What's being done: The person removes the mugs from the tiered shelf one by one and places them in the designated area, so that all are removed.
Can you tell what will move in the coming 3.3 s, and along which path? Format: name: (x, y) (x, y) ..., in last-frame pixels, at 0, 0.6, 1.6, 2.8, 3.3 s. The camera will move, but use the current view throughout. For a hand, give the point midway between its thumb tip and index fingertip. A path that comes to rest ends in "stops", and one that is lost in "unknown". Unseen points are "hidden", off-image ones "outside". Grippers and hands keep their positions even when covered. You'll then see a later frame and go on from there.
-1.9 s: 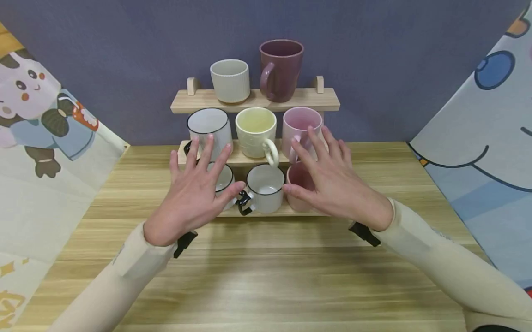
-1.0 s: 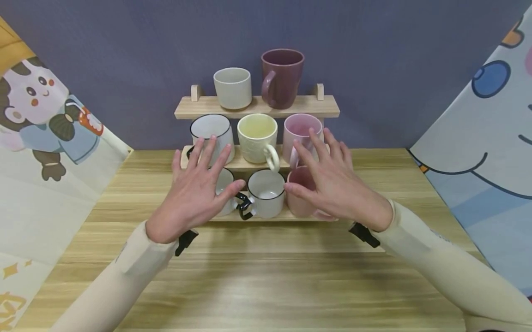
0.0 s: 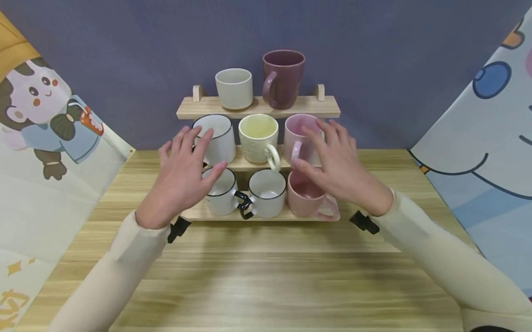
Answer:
left hand: (219, 146) (194, 126) (178, 136) (183, 154) (184, 154)
right hand: (301, 143) (308, 122) (307, 104) (304, 86) (299, 61)

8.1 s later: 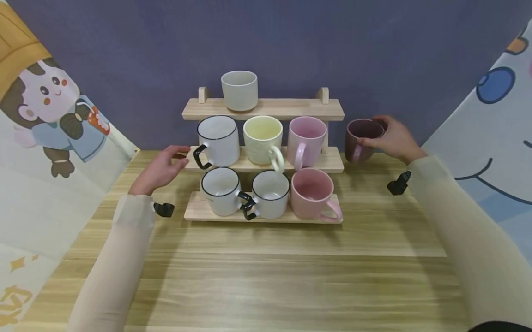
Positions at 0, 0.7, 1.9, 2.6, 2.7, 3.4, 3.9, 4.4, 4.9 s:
dark purple mug: (362, 140) (351, 149) (349, 150) stops
right hand: (371, 128) (358, 139) (355, 140) (357, 115) (356, 114) (337, 112) (338, 113) (342, 113) (344, 119)

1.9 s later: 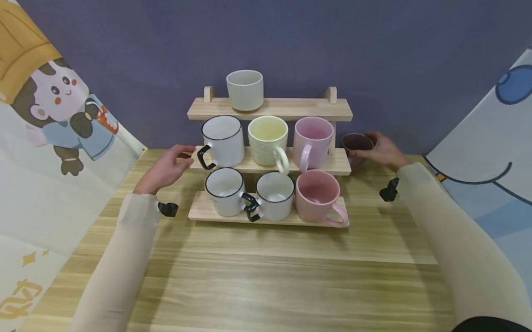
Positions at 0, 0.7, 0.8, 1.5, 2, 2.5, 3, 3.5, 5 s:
left hand: (194, 154) (193, 154) (193, 154) (193, 154) (193, 154) (192, 154) (193, 154) (193, 154) (186, 138)
right hand: (364, 141) (366, 115) (365, 114) (345, 112) (346, 114) (350, 113) (352, 120) (352, 116) (349, 125)

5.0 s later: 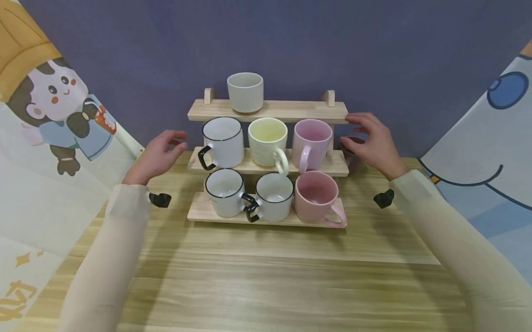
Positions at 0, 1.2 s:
left hand: (186, 139) (214, 73)
right hand: (348, 127) (343, 164)

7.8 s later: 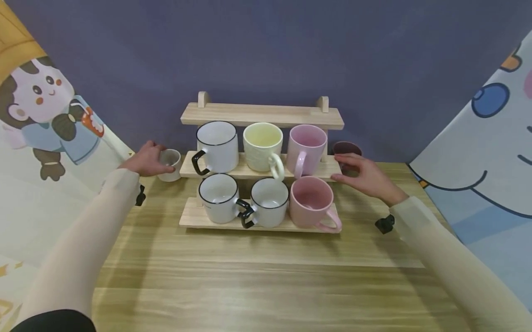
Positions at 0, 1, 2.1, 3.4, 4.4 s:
large white mug with black rim and handle: (218, 148) (218, 148) (218, 148) (218, 147) (182, 140)

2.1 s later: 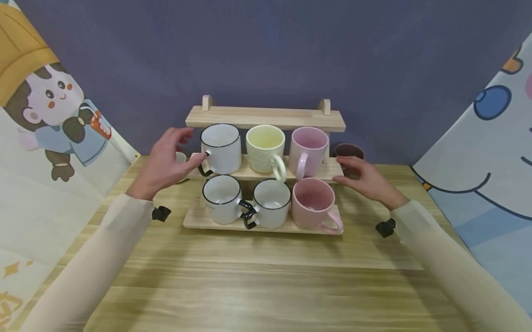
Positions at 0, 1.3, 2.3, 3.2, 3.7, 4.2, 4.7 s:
large white mug with black rim and handle: (221, 149) (222, 149) (187, 142) (149, 170) (153, 190) (162, 190) (163, 188)
left hand: (199, 143) (222, 135) (184, 128) (146, 160) (150, 182) (156, 183) (158, 182)

